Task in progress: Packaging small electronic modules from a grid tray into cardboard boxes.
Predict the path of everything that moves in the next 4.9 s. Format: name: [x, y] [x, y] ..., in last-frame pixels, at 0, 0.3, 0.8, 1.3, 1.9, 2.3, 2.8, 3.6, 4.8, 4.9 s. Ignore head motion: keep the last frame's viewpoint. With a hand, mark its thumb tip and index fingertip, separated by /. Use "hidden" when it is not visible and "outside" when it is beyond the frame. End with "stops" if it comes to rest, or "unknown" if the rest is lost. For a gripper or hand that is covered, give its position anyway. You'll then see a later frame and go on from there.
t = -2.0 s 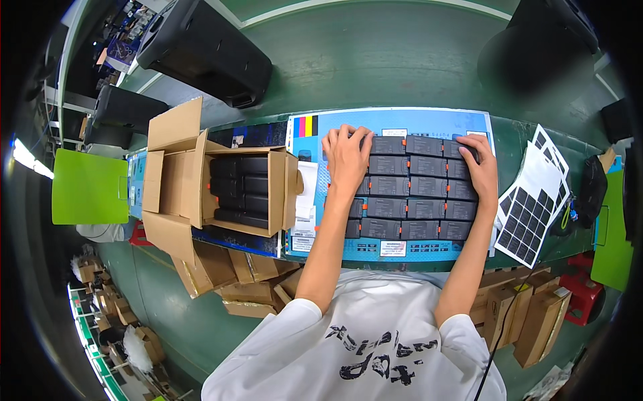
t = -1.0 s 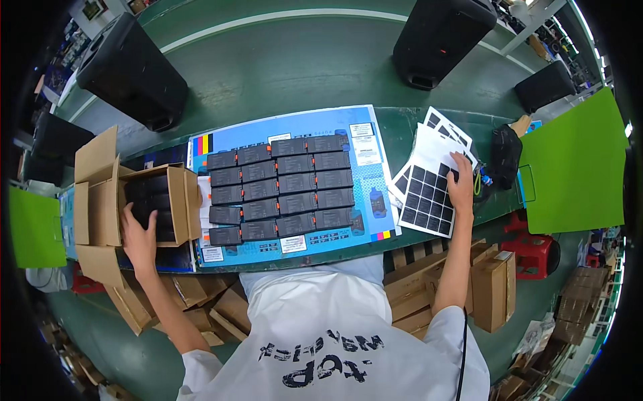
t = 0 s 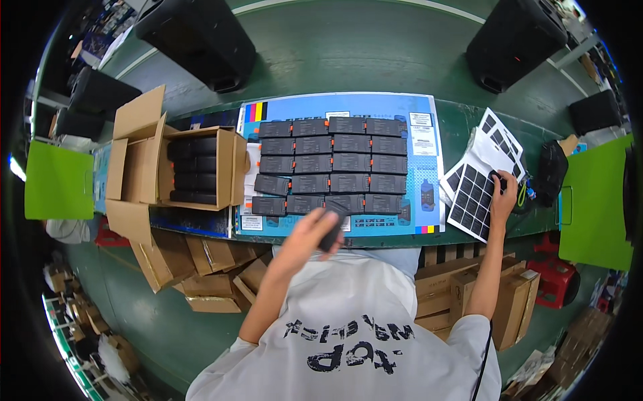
black battery pack with orange tab: [333, 225] [369, 238] [370, 231] [376, 207] [372, 215] [371, 215] [370, 214] [370, 212] [418, 128] [421, 129]
black label sticker: [496, 178] [496, 177] [505, 181] [407, 229] [378, 218] [377, 217] [378, 216] [375, 215] hidden hidden
left hand: [332, 216]/[336, 222] [369, 241]/[373, 227] [369, 237]/[372, 220] [366, 212]/[371, 195] [361, 217]/[370, 200] [364, 217]/[371, 201] [360, 213]/[368, 199] [364, 216]/[370, 201] [202, 192]/[211, 188] [192, 189]/[200, 178]
right hand: [497, 177]/[501, 174] [496, 177]/[500, 172] [504, 182]/[510, 177] [414, 230]/[416, 220] [387, 220]/[398, 200] [386, 219]/[399, 201] [388, 219]/[400, 204] [384, 219]/[397, 203] [419, 125]/[429, 122] [420, 125]/[436, 118]

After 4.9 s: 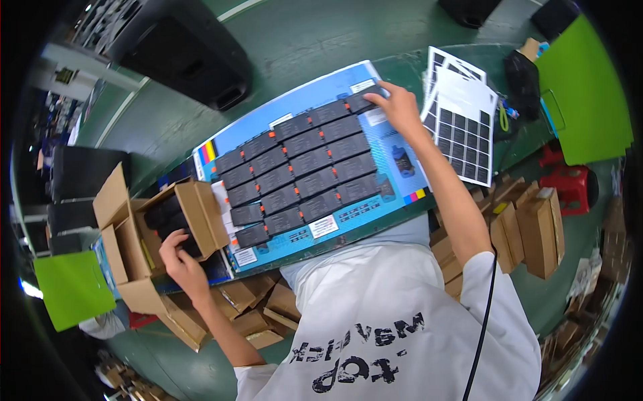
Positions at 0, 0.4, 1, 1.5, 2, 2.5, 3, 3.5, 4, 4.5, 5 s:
black battery pack with orange tab: hidden hidden [166, 232] [149, 238] hidden hidden hidden [205, 118] [284, 92] [293, 77] [385, 257]
black battery pack with orange tab: [230, 160] [230, 160] [230, 160] [230, 160] [230, 160] [230, 160] [227, 162] [227, 49] [270, 30] [295, 4] [295, 4]
left hand: [178, 250]/[180, 237] [175, 235]/[154, 220] [172, 228]/[150, 223] [134, 234]/[131, 221] [218, 172]/[214, 158] [213, 172]/[214, 169] [214, 170]/[216, 170] [222, 69]/[227, 72] [271, 48]/[274, 48] [279, 38]/[290, 40] [388, 250]/[386, 231]
right hand: [366, 95]/[381, 80] [485, 116]/[485, 101] [487, 120]/[489, 113] [489, 121]/[490, 114] [492, 121]/[493, 114] [489, 121]/[491, 114] [489, 120]/[490, 114] [489, 120]/[491, 114] [487, 122]/[490, 116] [487, 123]/[490, 116] [492, 130]/[495, 117]

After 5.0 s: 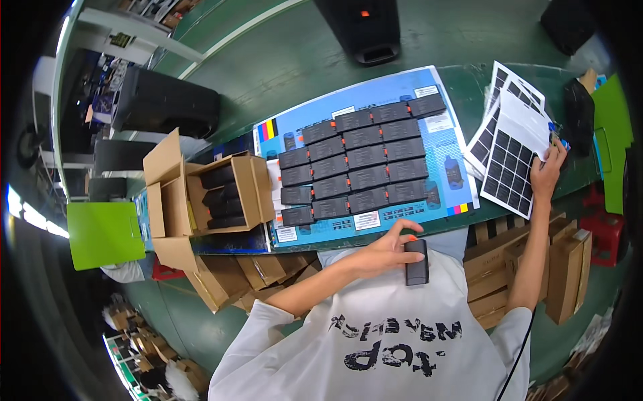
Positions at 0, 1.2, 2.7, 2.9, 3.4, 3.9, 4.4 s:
black battery pack with orange tab: [416, 262] [392, 220] [389, 232] [394, 232] [395, 234] [396, 234] [389, 225]
black label sticker: [551, 150] [470, 193] [407, 209] [397, 235] [397, 236] [396, 235] [391, 225]
left hand: [420, 255]/[422, 236] [393, 235]/[388, 208] [385, 233]/[382, 209] [384, 229]/[389, 214] [384, 232]/[396, 220] [385, 233]/[396, 220] [381, 232]/[380, 213]
right hand: [541, 156]/[546, 143] [478, 189]/[488, 158] [416, 219]/[426, 206] [410, 238]/[419, 225] [410, 237]/[417, 223] [409, 235]/[416, 219] [426, 210]/[451, 184]

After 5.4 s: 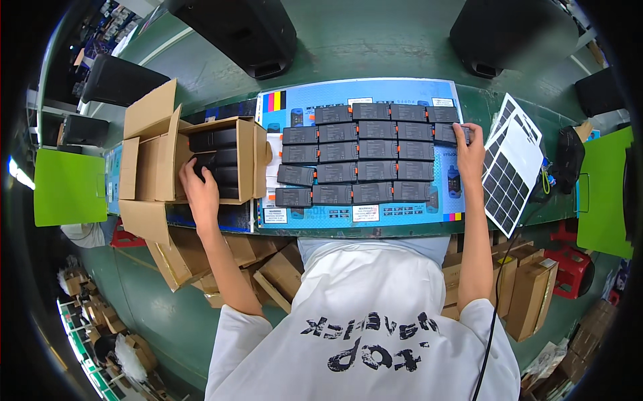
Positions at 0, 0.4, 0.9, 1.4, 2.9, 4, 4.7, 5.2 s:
black battery pack with orange tab: [205, 162] [203, 164] [206, 159] [248, 185] [402, 211] [297, 172] [286, 163] [278, 160]
black battery pack with orange tab: [300, 135] [300, 135] [300, 135] [300, 135] [300, 135] [300, 135] [299, 136] [299, 87]
left hand: [202, 168]/[193, 158] [204, 172]/[193, 154] [205, 162]/[202, 151] [232, 185]/[244, 173] [393, 211]/[404, 202] [277, 136]/[274, 136] [273, 133]/[273, 133] [276, 106]/[277, 109]
right hand: [459, 125]/[464, 126] [455, 122]/[459, 124] [459, 127]/[466, 125] outside [508, 166]/[513, 156] [509, 169]/[514, 159] stops

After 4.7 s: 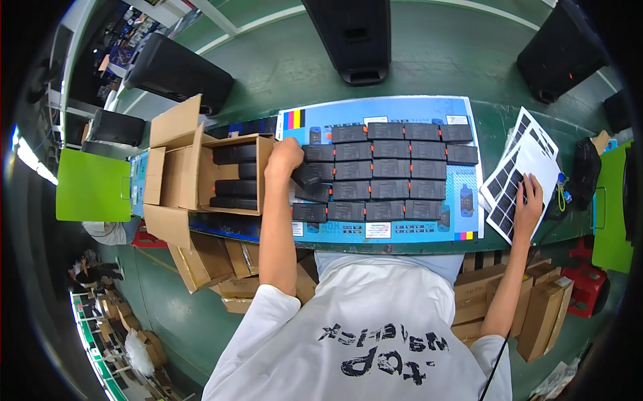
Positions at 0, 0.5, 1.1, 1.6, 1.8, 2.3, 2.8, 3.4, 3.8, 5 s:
black battery pack with orange tab: [306, 178] [296, 178] [401, 113] [426, 105] [427, 99] [414, 135] [405, 262] [383, 261] [377, 244] [402, 226]
black battery pack with orange tab: [318, 153] [313, 111] [373, 47] [394, 43] [398, 40] [411, 25] hidden hidden hidden hidden
black label sticker: hidden hidden hidden hidden [524, 193] [527, 189] [445, 216] [427, 222] [397, 214] [404, 227]
left hand: [294, 149]/[294, 149] [294, 126]/[295, 129] [370, 66]/[370, 68] [397, 61]/[394, 63] [403, 56]/[397, 57] [423, 83]/[422, 87] [436, 216]/[433, 214] [400, 211]/[394, 209] [352, 194]/[359, 202] [389, 225]/[394, 207]
right hand: [522, 187]/[527, 175] [523, 189]/[526, 179] [522, 190]/[524, 184] [522, 190]/[524, 184] [521, 191]/[524, 184] [535, 195]/[535, 191] [456, 225]/[458, 219] [432, 228]/[434, 229] [385, 262]/[405, 223] [410, 233]/[411, 237]

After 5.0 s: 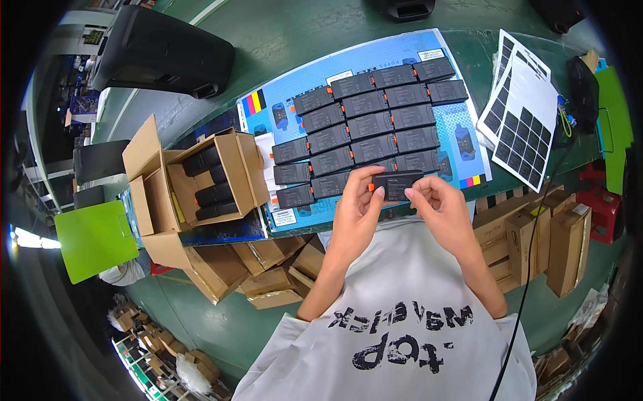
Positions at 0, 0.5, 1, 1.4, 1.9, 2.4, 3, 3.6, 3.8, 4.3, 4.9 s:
black battery pack with orange tab: [399, 186] [399, 184] [400, 179] [461, 116] [453, 112] stops
black label sticker: hidden hidden hidden hidden hidden hidden [530, 120] [530, 119] [530, 120] [543, 123] [540, 130]
right hand: [409, 193]/[412, 197] [408, 192]/[412, 196] [402, 192]/[411, 164] [465, 116]/[466, 113] [453, 114]/[469, 112] [532, 122]/[537, 107] [532, 122]/[537, 112] [532, 122]/[537, 115] [534, 123]/[538, 118] [540, 124]/[549, 114] [544, 148]/[547, 139]

